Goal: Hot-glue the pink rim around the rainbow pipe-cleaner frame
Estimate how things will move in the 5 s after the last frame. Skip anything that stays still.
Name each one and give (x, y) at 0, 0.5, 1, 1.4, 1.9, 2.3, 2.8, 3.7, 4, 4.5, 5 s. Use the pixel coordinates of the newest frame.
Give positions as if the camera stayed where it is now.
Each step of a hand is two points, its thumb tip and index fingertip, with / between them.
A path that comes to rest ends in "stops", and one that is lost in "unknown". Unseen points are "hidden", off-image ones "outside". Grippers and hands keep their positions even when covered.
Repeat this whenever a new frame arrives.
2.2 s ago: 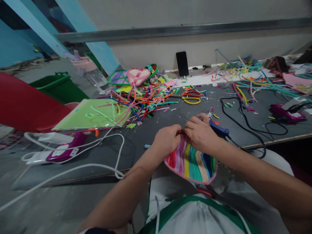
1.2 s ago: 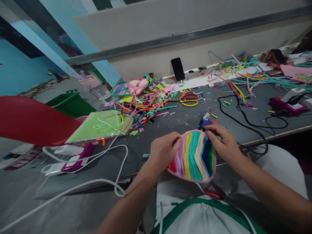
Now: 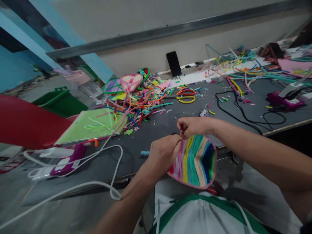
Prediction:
rainbow pipe-cleaner frame with pink rim: (194, 161) (190, 162) (190, 161) (190, 160) (192, 160) (191, 161) (190, 169) (189, 171) (189, 170) (189, 170) (192, 165)
left hand: (180, 143)/(181, 142) (177, 141)/(180, 144) (182, 143)/(179, 145) (184, 144)/(180, 145) (181, 145)/(178, 146) (181, 146)/(178, 145) (182, 149)/(180, 148) (177, 154)/(183, 147) (175, 155)/(183, 147) (179, 149)/(181, 148) (179, 150)/(182, 147)
right hand: (185, 139)/(180, 131) (185, 140)/(180, 133) (185, 140)/(180, 132) (195, 120)/(195, 114) (197, 129)/(196, 127) (203, 126)/(201, 124) (189, 142)/(187, 143) (186, 143)/(183, 143) (185, 143)/(183, 143) (185, 144)/(182, 145) (210, 120)/(207, 118)

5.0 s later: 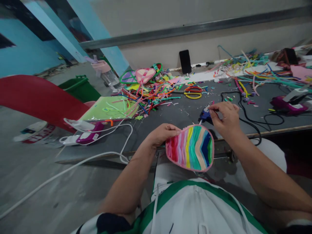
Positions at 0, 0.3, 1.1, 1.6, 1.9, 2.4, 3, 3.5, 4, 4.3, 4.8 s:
rainbow pipe-cleaner frame with pink rim: (191, 148) (190, 152) (189, 154) (190, 154) (190, 154) (191, 151) (191, 156) (195, 160) (195, 161) (197, 151) (174, 126)
left hand: (182, 134)/(184, 133) (183, 135)/(186, 135) (181, 137)/(183, 136) (182, 136)/(182, 137) (183, 138)/(183, 138) (181, 142)/(182, 143) (183, 149)/(186, 151) (188, 150)/(188, 151) (188, 149)/(188, 150) (185, 141)/(183, 144) (156, 127)/(157, 129)
right hand: (211, 111)/(209, 110) (189, 129)/(188, 127) (188, 131)/(188, 133) (189, 131)/(188, 134) (188, 132)/(189, 135) (198, 124)/(192, 123) (190, 144)/(190, 146) (192, 145)/(194, 147) (193, 144)/(194, 146) (203, 125)/(199, 117) (219, 125)/(219, 116)

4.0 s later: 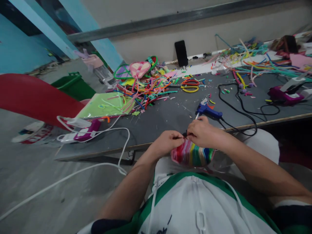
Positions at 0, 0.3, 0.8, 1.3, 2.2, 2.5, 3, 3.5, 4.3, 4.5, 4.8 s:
rainbow pipe-cleaner frame with pink rim: (192, 153) (193, 143) (170, 120) (165, 118) (170, 118) (175, 119) (180, 120) (190, 120) stops
blue hot glue gun: (206, 109) (206, 109) (206, 110) (205, 110) (247, 72) (246, 83) (212, 119) (208, 124) (208, 124) (207, 125) (205, 127)
left hand: (185, 142)/(185, 142) (182, 134)/(180, 137) (151, 121)/(153, 123) (147, 121)/(148, 121) (151, 121)/(152, 122) (157, 121)/(158, 122) (166, 119)/(167, 121) (172, 122)/(173, 123) stops
right hand: (189, 136)/(191, 139) (198, 117)/(195, 110) (215, 118)/(215, 108) (214, 117)/(214, 109) (236, 93)/(238, 83) (235, 98)/(232, 92) (201, 137)/(196, 129) (197, 136)/(197, 138) (194, 135)/(197, 141) (193, 136)/(194, 138) (192, 138)/(191, 136)

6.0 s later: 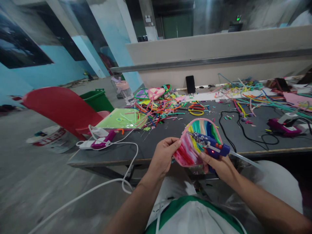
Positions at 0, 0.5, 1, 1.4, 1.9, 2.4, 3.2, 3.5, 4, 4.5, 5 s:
rainbow pipe-cleaner frame with pink rim: (197, 142) (196, 142) (196, 142) (195, 141) (194, 141) (194, 141) (193, 142) (188, 136) (195, 137) (202, 142) (202, 143)
blue hot glue gun: (211, 144) (207, 148) (204, 149) (204, 148) (203, 151) (202, 150) (209, 147) (224, 145) (236, 160) (241, 169) (239, 170)
left hand: (183, 142)/(183, 143) (182, 141)/(182, 142) (182, 140)/(183, 142) (182, 143)/(183, 142) (181, 142)/(182, 141) (182, 143)/(182, 142) (181, 143)/(182, 143) (173, 142)/(176, 140) (181, 151)/(185, 148) (191, 157)/(195, 153) (193, 157)/(198, 154)
right hand: (200, 153)/(206, 167) (197, 158)/(199, 158) (194, 159)/(199, 160) (193, 160)/(198, 160) (193, 161)/(198, 162) (193, 160)/(198, 161) (198, 157)/(203, 161) (208, 153)/(212, 160) (218, 168)/(226, 176) (224, 177)/(233, 186) (222, 178)/(233, 188)

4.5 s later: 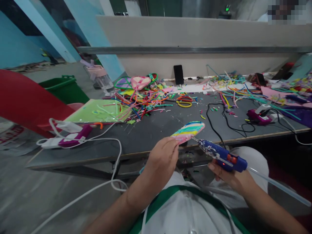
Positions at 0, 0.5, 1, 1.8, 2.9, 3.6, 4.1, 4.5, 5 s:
rainbow pipe-cleaner frame with pink rim: (188, 132) (188, 133) (188, 133) (189, 133) (187, 129) (178, 121) (184, 126) stops
blue hot glue gun: (223, 155) (222, 157) (216, 158) (222, 159) (227, 164) (194, 143) (203, 148) (203, 149) (213, 145)
left hand: (177, 148)/(182, 144) (179, 148)/(184, 145) (180, 148)/(185, 145) (180, 149)/(185, 145) (174, 144)/(178, 140) (165, 136)/(168, 132) (173, 139)/(177, 136) (175, 140)/(179, 136) (173, 138)/(176, 135)
right hand: (208, 164)/(216, 171) (207, 165)/(216, 172) (203, 167)/(212, 174) (208, 167)/(216, 175) (211, 171)/(215, 178) (183, 152)/(192, 162) (194, 157)/(204, 167) (194, 158)/(204, 165) (199, 154)/(212, 166)

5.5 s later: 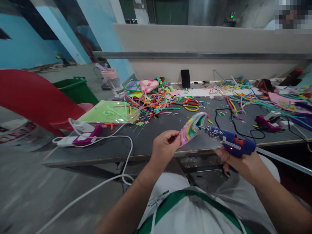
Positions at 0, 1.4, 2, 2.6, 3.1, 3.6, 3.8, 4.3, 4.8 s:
rainbow pipe-cleaner frame with pink rim: (192, 129) (195, 142) (197, 143) (203, 146) stops
left hand: (180, 137)/(182, 135) (181, 142)/(183, 143) (183, 145)/(184, 143) (183, 147)/(186, 148) (185, 147)/(185, 150) (185, 146)/(184, 150) (185, 146)/(184, 150) (185, 147)/(183, 151) (185, 146)/(183, 148)

